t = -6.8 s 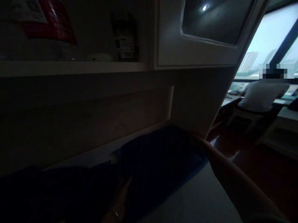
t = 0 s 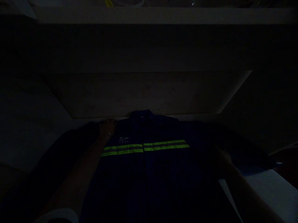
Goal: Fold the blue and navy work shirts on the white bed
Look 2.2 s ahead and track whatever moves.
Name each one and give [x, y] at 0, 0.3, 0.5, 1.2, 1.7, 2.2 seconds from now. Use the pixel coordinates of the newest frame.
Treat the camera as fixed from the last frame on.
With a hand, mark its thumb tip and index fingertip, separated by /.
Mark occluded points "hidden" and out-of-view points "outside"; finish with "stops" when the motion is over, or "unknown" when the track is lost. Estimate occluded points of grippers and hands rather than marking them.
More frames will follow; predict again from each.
navy work shirt with reflective stripes: [147, 173] [148, 176] [148, 176] [142, 182] [141, 179] [146, 175]
left hand: [116, 122]/[114, 121] [119, 136]/[117, 130] [119, 142]/[116, 136] [74, 173]/[75, 171] [75, 151]/[76, 152] [125, 157]/[128, 148]

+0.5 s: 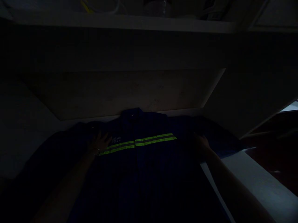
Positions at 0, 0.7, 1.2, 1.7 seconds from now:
navy work shirt with reflective stripes: [140, 168] [134, 173] [133, 171] [138, 167]
left hand: [111, 140]/[108, 135] [64, 173]/[65, 171] [64, 152]/[65, 153] [116, 153]/[119, 145]
right hand: [192, 132]/[192, 132] [163, 147]/[159, 137] [167, 143]/[163, 139] [165, 141]/[163, 136]

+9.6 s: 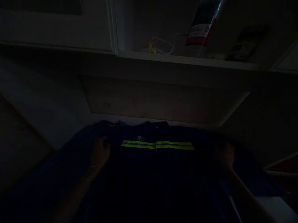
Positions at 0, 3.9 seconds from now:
navy work shirt with reflective stripes: [156, 175] [172, 178]

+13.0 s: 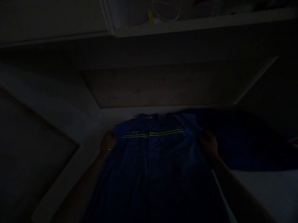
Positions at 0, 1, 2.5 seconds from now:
blue work shirt with thin stripes: [151, 170] [150, 168] [149, 155]
left hand: [116, 134]/[114, 134] [119, 130]/[120, 127] [125, 128]/[123, 125]
right hand: [199, 135]/[201, 131] [200, 135]/[202, 132] [182, 116]/[182, 117]

